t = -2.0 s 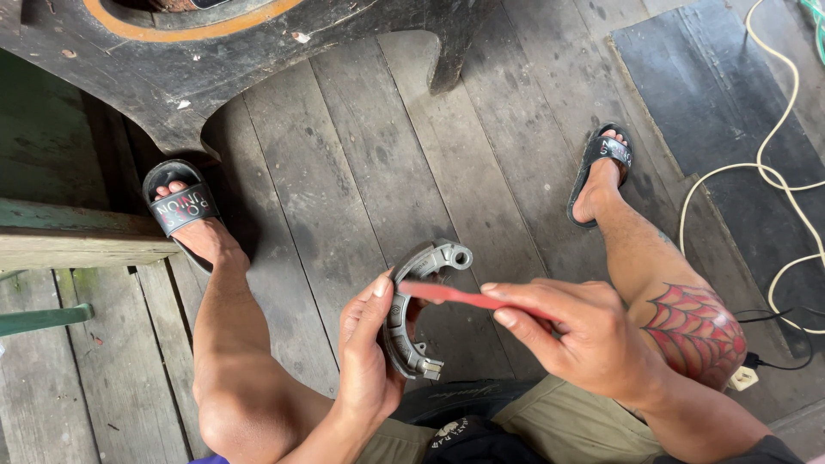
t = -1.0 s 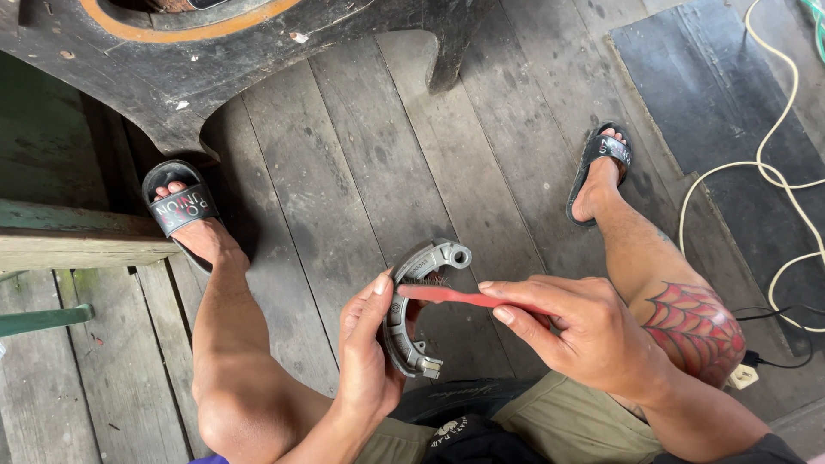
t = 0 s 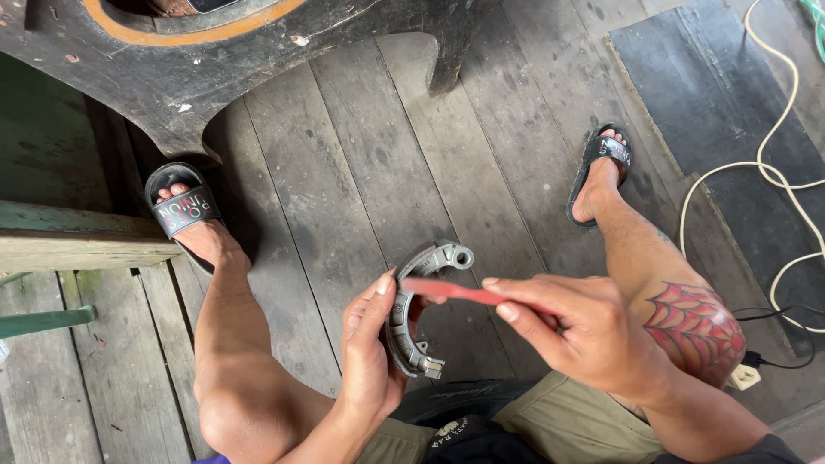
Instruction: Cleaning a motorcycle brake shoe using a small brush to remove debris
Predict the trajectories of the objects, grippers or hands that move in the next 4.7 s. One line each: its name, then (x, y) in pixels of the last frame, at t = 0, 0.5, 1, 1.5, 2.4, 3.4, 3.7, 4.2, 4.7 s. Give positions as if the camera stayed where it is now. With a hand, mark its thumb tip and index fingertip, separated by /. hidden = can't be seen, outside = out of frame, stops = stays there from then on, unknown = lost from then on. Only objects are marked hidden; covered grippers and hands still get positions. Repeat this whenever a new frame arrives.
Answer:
small red brush: (480, 296) (475, 304) (480, 302) (492, 285) (486, 295) (464, 337) (467, 334) (472, 326) (485, 292)
left hand: (390, 279)/(432, 291) (387, 278)/(426, 274) (391, 280)/(436, 293) (387, 284)/(430, 276) (393, 281)/(435, 283) (388, 277)/(431, 285) (392, 278)/(434, 285) (394, 279)/(435, 283) (396, 277)/(430, 292)
right hand: (506, 307)/(491, 287) (500, 317)/(483, 294) (504, 314)/(488, 294) (519, 296)/(506, 275) (511, 305)/(498, 287) (484, 348)/(464, 325) (488, 345)/(468, 322) (493, 343)/(469, 309) (510, 304)/(492, 276)

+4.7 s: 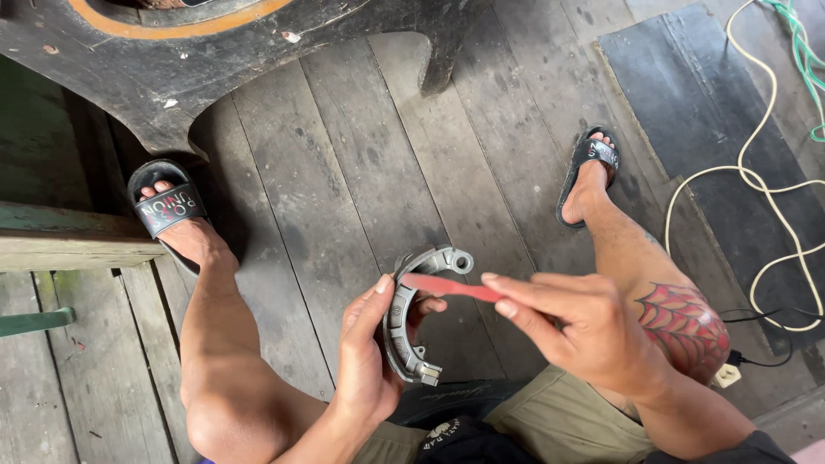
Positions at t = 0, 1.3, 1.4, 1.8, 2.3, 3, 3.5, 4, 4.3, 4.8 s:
curved silver metal brake shoe: (400, 311) (398, 309) (395, 310) (396, 310) (394, 285) (379, 283) (387, 300) (430, 299) (473, 324) (451, 319)
small red brush: (480, 293) (478, 300) (478, 300) (472, 304) (502, 277) (563, 223) (501, 275) (543, 255) (550, 278) (536, 283)
left hand: (390, 278)/(424, 293) (394, 275)/(436, 299) (391, 275)/(430, 293) (390, 277)/(431, 283) (395, 301)/(422, 286) (377, 313)/(402, 284) (372, 279)/(416, 274) (429, 342)/(435, 281) (466, 357)/(470, 309) (465, 342)/(467, 299)
right hand: (504, 305)/(487, 277) (503, 314)/(482, 285) (501, 315)/(481, 282) (495, 317)/(476, 288) (523, 288)/(511, 266) (575, 234)/(568, 207) (523, 287)/(527, 308) (564, 255)/(588, 300) (564, 277)/(595, 315) (550, 288)/(588, 320)

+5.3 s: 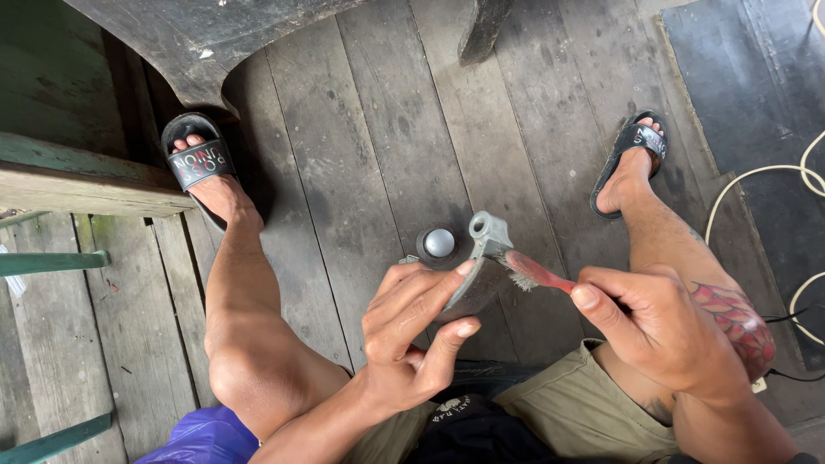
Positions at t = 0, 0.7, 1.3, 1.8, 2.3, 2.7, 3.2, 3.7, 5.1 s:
curved silver metal brake shoe: (470, 286) (458, 300) (453, 293) (460, 311) (455, 290) (488, 301) (488, 294) (435, 273) (439, 254)
small red brush: (565, 286) (582, 280) (581, 279) (588, 241) (582, 255) (563, 279) (564, 277) (559, 243) (510, 286)
left hand: (472, 319)/(466, 270) (455, 301)/(485, 281) (453, 288)/(486, 271) (468, 310)/(487, 299) (479, 304)/(469, 276) (504, 332)/(497, 282) (506, 324)/(496, 272) (448, 312)/(420, 271) (425, 271)/(452, 228)
right hand: (580, 291)/(624, 322) (599, 282)/(645, 321) (600, 277)/(642, 312) (605, 249)/(657, 286) (589, 259)/(615, 290) (575, 285)/(595, 310) (578, 282)/(621, 315) (576, 243)/(611, 287) (529, 293)/(551, 313)

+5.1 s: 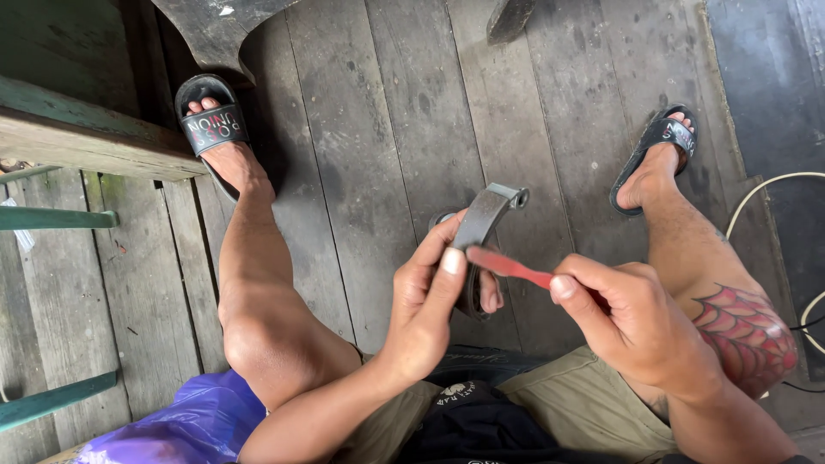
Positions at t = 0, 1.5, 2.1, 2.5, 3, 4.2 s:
curved silver metal brake shoe: (472, 238) (447, 216) (438, 227) (438, 230) (435, 211) (500, 316)
small red brush: (536, 277) (495, 239) (487, 228) (482, 235) (490, 212) (572, 285)
left hand: (457, 256)/(485, 212) (429, 173)/(441, 178) (438, 193)/(439, 216) (442, 203)/(447, 214) (438, 178)/(431, 200) (499, 280)/(501, 231)
right hand: (557, 285)/(577, 308) (509, 246)/(496, 233) (499, 230)/(486, 223) (491, 237)/(490, 237) (499, 214)/(496, 216) (589, 290)/(580, 279)

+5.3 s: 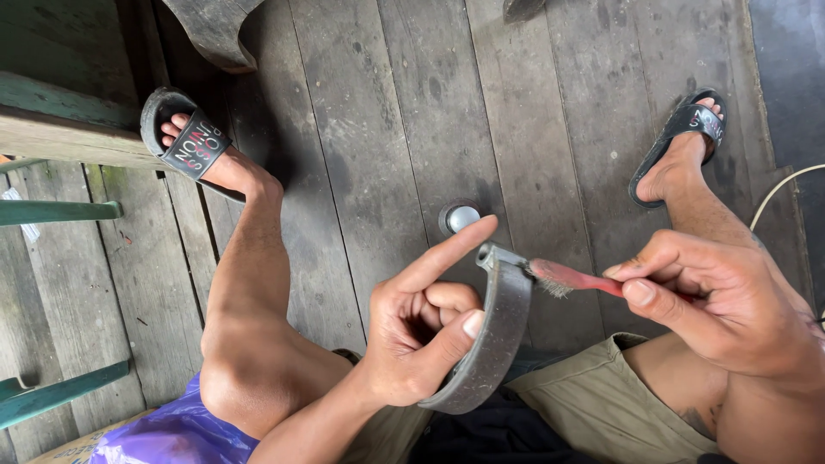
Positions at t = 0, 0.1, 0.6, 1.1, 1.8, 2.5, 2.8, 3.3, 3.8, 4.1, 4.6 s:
curved silver metal brake shoe: (494, 338) (481, 333) (523, 311) (529, 302) (518, 285) (516, 282) (517, 282) (502, 276) (486, 269) (474, 267) (489, 285)
small red brush: (608, 286) (602, 313) (623, 270) (637, 292) (642, 285) (639, 282) (640, 286) (614, 299) (547, 339) (581, 336) (564, 349)
left hand: (482, 316)/(479, 222) (474, 311)/(466, 217) (518, 316)/(468, 232) (532, 318)/(505, 288) (517, 292)/(489, 258) (513, 288)/(481, 245) (513, 291)/(482, 245) (495, 276)/(451, 218) (468, 242)/(420, 197) (454, 236)/(414, 194) (475, 238)/(478, 217)
right hand: (633, 291)/(621, 285) (611, 317)/(590, 309) (643, 271)/(628, 262) (658, 291)/(644, 286) (656, 283)/(656, 273) (649, 281)/(647, 271) (647, 284)/(647, 271) (619, 299)/(622, 296) (557, 345)/(554, 339) (593, 338)/(587, 319) (569, 349)/(569, 333)

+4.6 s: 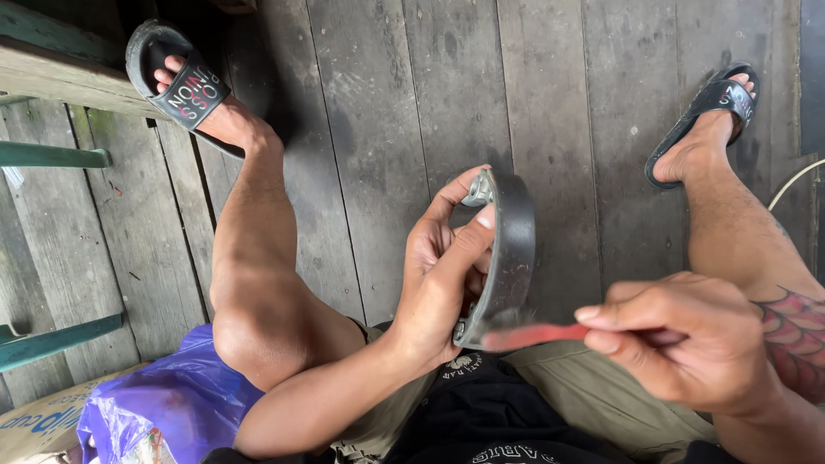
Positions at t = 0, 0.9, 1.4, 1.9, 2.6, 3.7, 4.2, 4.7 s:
curved silver metal brake shoe: (505, 260) (569, 298) (527, 257) (523, 255) (564, 292) (569, 296) (507, 242) (544, 274)
small red brush: (580, 333) (661, 236) (625, 296) (618, 318) (665, 242) (674, 220) (587, 331) (650, 268)
left hand: (496, 209)/(498, 186) (560, 271)/(562, 187) (515, 218)/(507, 162) (508, 214)/(494, 152) (552, 264)/(539, 173) (558, 272)/(545, 176) (484, 200)/(472, 149) (532, 241)/(519, 163)
right hand: (586, 333)/(587, 316) (674, 236)/(675, 228) (629, 294)/(639, 273) (633, 322)/(628, 299) (679, 245)/(681, 232) (691, 221)/(692, 214) (597, 334)/(598, 317) (661, 267)/(658, 249)

